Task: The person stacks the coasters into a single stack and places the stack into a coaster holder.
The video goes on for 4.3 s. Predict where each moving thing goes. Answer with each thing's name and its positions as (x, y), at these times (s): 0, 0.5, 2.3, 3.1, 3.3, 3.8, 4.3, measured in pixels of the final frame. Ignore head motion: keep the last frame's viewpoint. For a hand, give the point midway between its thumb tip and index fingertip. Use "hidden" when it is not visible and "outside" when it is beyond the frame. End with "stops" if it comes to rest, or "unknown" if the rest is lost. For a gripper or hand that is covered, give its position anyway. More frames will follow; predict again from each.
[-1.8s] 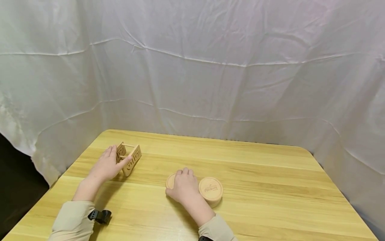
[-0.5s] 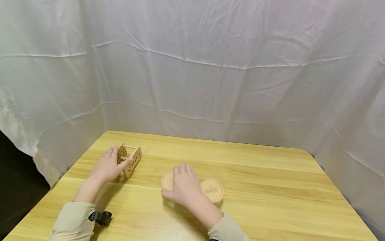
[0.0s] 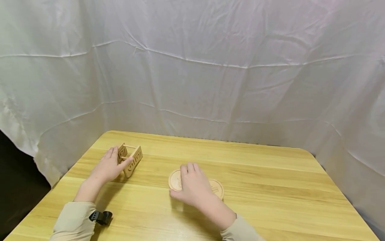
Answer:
round wooden coaster: (180, 180) (190, 180) (212, 188) stops
right hand: (178, 179) (188, 180) (210, 187) (209, 188) (209, 187) (217, 177) (218, 180)

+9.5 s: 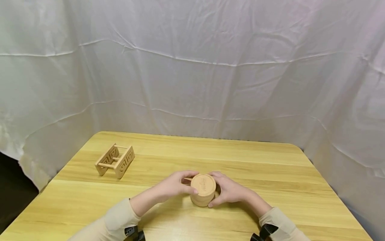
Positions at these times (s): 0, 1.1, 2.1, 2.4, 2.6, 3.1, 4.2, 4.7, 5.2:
round wooden coaster: (203, 185) (200, 181) (199, 179) (198, 179) (198, 179) (196, 177) (195, 168) stops
stack of round wooden coasters: (203, 190) (203, 187) (203, 185) (203, 184) (203, 184) (202, 181) (202, 171) stops
left hand: (200, 181) (196, 179) (196, 178) (196, 178) (195, 178) (195, 177) (193, 164) stops
right hand: (206, 193) (207, 188) (208, 186) (209, 185) (209, 185) (209, 182) (210, 170) stops

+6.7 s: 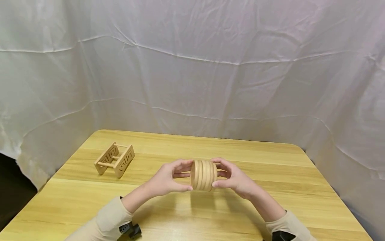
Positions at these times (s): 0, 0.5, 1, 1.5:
round wooden coaster: (194, 175) (188, 169) (180, 161) hidden
stack of round wooden coasters: (204, 175) (198, 170) (189, 162) hidden
left hand: (194, 174) (188, 169) (180, 161) unknown
right hand: (210, 173) (204, 167) (196, 159) unknown

